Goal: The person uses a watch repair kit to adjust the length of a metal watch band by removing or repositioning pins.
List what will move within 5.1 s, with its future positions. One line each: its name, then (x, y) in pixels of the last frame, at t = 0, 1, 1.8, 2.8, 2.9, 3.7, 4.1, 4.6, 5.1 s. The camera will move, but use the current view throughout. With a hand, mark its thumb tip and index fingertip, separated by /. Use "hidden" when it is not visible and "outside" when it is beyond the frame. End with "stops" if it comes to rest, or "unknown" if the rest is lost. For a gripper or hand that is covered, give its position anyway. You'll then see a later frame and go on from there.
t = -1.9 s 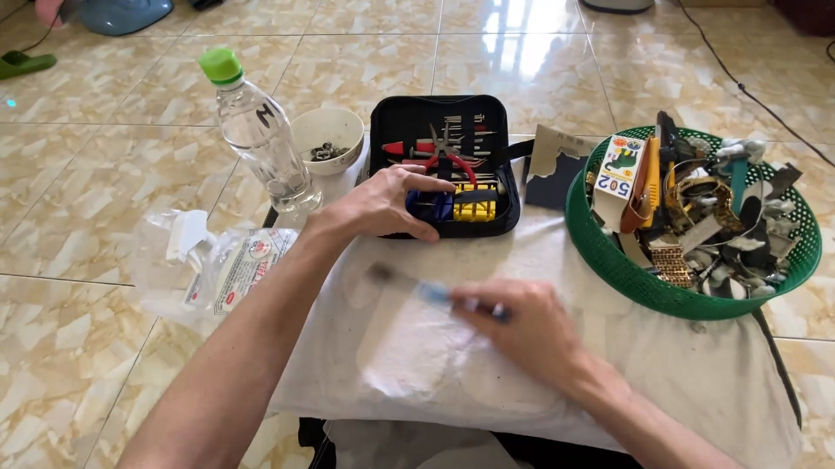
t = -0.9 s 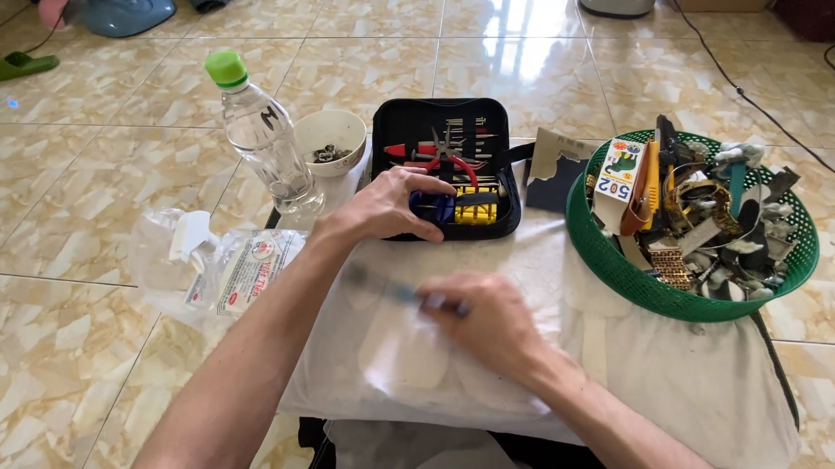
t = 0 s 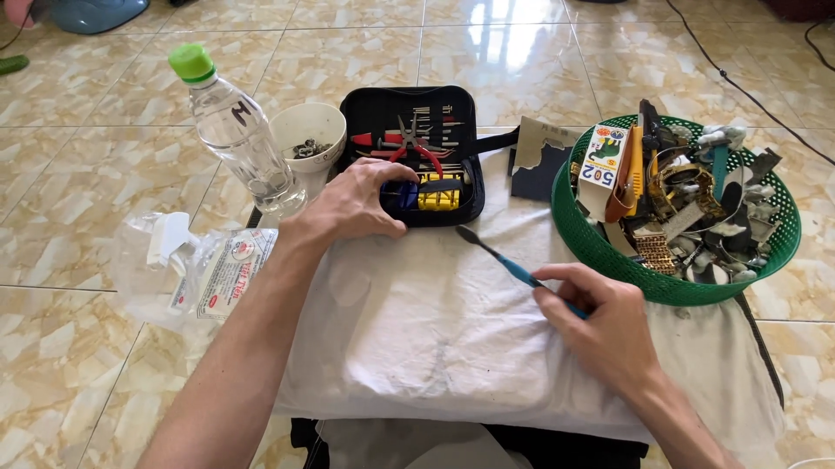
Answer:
blue toothbrush: (518, 271) (507, 207) (505, 191) (522, 166) (525, 169) (479, 176) (514, 158) stops
left hand: (400, 234)/(417, 177) (467, 228)/(458, 169) (470, 233)/(458, 174) (474, 214)/(453, 170) (474, 211)/(453, 171) (470, 211)/(466, 181) (533, 178)/(530, 160) (528, 179)/(524, 168) (520, 176)/(517, 169)
right hand: (539, 296)/(532, 276) (520, 235)/(514, 215) (519, 214)/(518, 198) (516, 225)/(528, 180) (519, 233)/(526, 187) (496, 230)/(486, 201) (529, 242)/(523, 227) stops

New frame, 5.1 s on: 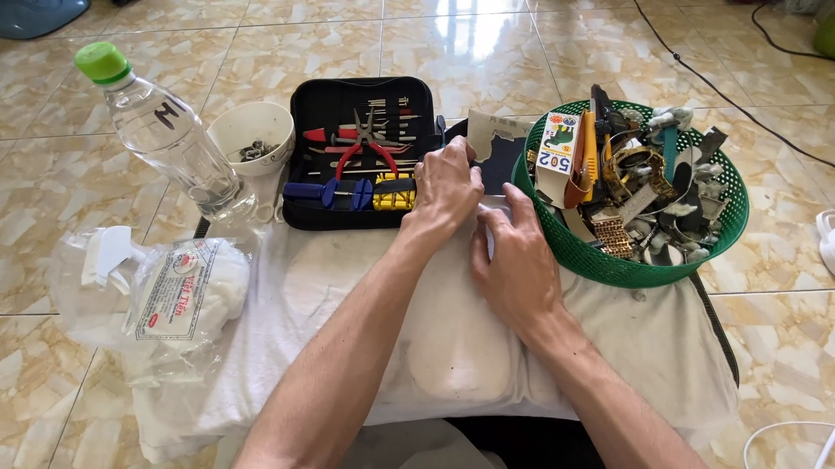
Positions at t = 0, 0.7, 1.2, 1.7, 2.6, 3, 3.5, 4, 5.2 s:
502 glue box: (557, 151) (561, 146) (560, 149) (496, 114) (475, 151) (522, 108) (604, 124) (614, 135) (614, 135)
brown leather sheath: (577, 179) (577, 179) (577, 179) (577, 179) (577, 179) (577, 179) (577, 179) (550, 163) (464, 145)
left hand: (477, 168)/(475, 161) (575, 183)/(557, 158) (537, 183)/(554, 152) (477, 149)/(473, 137) (458, 175)/(456, 149) (500, 134)/(504, 99) (553, 117)/(563, 100) (558, 194)/(531, 178) (485, 183)/(465, 172)
right hand: (481, 233)/(480, 217) (479, 240)/(478, 215) (476, 240)/(481, 201) (475, 241)/(475, 223) (469, 249)/(476, 183) (480, 245)/(489, 215) (489, 231)/(496, 204) (504, 240)/(503, 249) (492, 237)/(485, 228)

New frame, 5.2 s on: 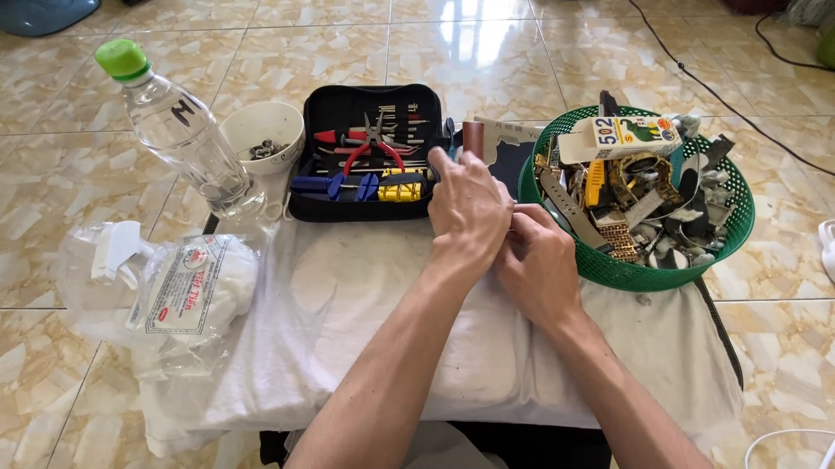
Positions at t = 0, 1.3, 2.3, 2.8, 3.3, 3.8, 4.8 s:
brown leather sheath: (474, 146) (454, 158) stops
yellow utility knives: (598, 172) (500, 150) (479, 161) stops
left hand: (492, 184)/(473, 174) (479, 174)/(473, 179) (480, 221)/(474, 207) (421, 228)/(415, 191) (420, 227)/(414, 193) (420, 229)/(416, 192) (588, 239)/(589, 242)
right hand: (498, 238)/(492, 230) (490, 239)/(482, 232) (474, 245)/(475, 188) (479, 212)/(470, 189) (473, 208)/(476, 194) (468, 227)/(473, 182) (471, 252)/(478, 244)

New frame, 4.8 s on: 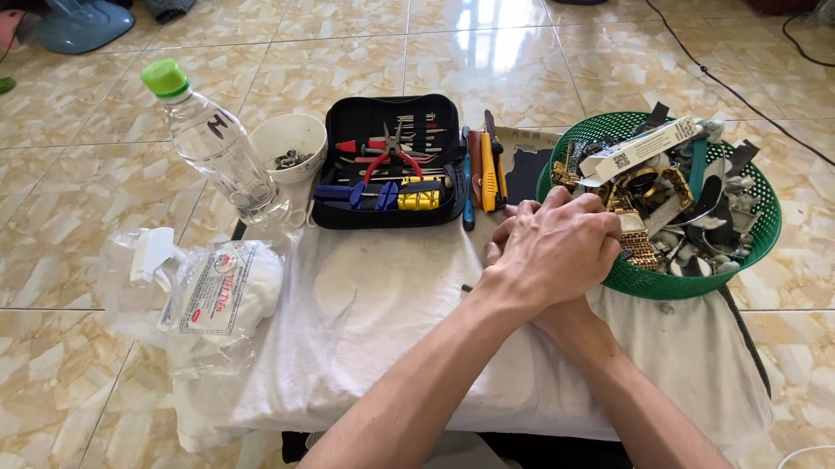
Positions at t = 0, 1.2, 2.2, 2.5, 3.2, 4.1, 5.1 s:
gold square-faced watch: (630, 227) (618, 199) (451, 254) (444, 257) stops
left hand: (607, 245)/(608, 248) (620, 197)/(600, 179) (427, 255)/(422, 230) (408, 252)/(407, 244) (402, 271)/(396, 255) (391, 218)/(382, 204) (466, 221)/(470, 197)
right hand: (489, 257)/(496, 249) (497, 242)/(495, 231) (502, 241)/(509, 227) (493, 251)/(498, 236) (474, 303)/(474, 244) (440, 266)/(447, 211) (468, 239)/(486, 192)

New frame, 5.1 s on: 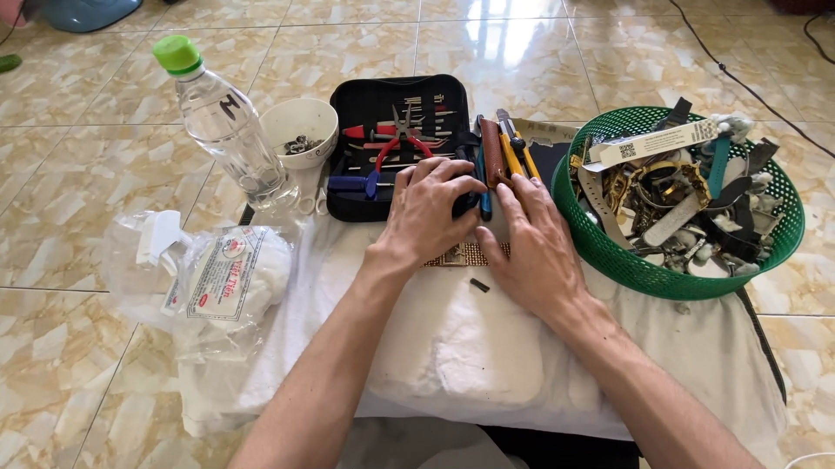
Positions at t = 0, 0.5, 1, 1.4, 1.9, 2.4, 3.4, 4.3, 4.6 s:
black watch repair kit case: (399, 147) (399, 147) (399, 147) (399, 147) (399, 147) (401, 147) (409, 149) (438, 159) (436, 155)
left hand: (478, 215)/(482, 191) (483, 216)/(487, 193) (483, 191)/(489, 177) (481, 193)/(486, 164) (422, 207)/(385, 172) (424, 215)/(390, 185) (358, 180)/(339, 166) (482, 222)/(441, 180) (454, 233)/(459, 185)
right hand: (480, 234)/(499, 186) (490, 222)/(514, 187) (484, 221)/(498, 188) (479, 223)/(498, 189) (474, 228)/(493, 193) (475, 226)/(488, 197) (463, 221)/(472, 180) (474, 189)/(538, 126) (451, 208)/(489, 143)

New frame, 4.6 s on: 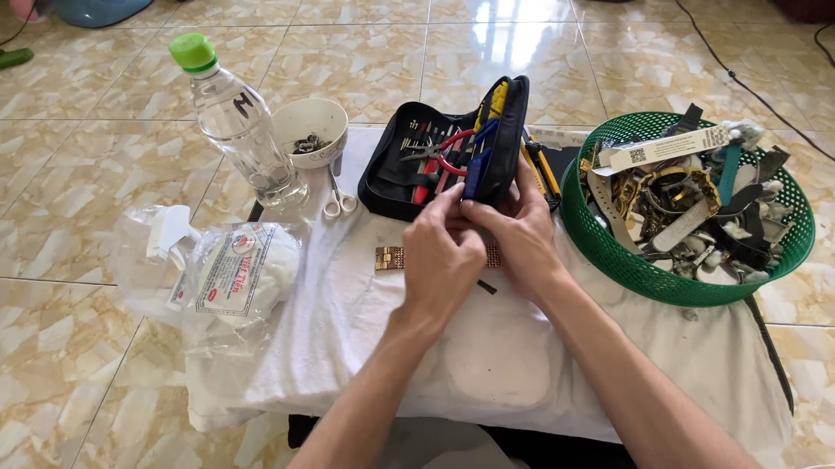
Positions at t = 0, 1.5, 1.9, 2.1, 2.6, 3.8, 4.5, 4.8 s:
black watch repair kit case: (446, 156) (435, 147) (429, 146) (421, 148) (413, 149) stops
left hand: (462, 234)/(468, 186) (457, 241)/(467, 234) (458, 230)/(467, 218) (474, 224)/(478, 212) (476, 208)/(480, 203) (471, 180)/(472, 173) (481, 195)/(481, 187) (430, 222)/(427, 197)
right hand: (460, 209)/(500, 146) (506, 153)/(507, 124) (477, 173)/(524, 125) (466, 181)/(492, 140) (473, 178)/(483, 149) (481, 212)/(488, 191) (479, 243)/(484, 220) (479, 253)/(483, 225)

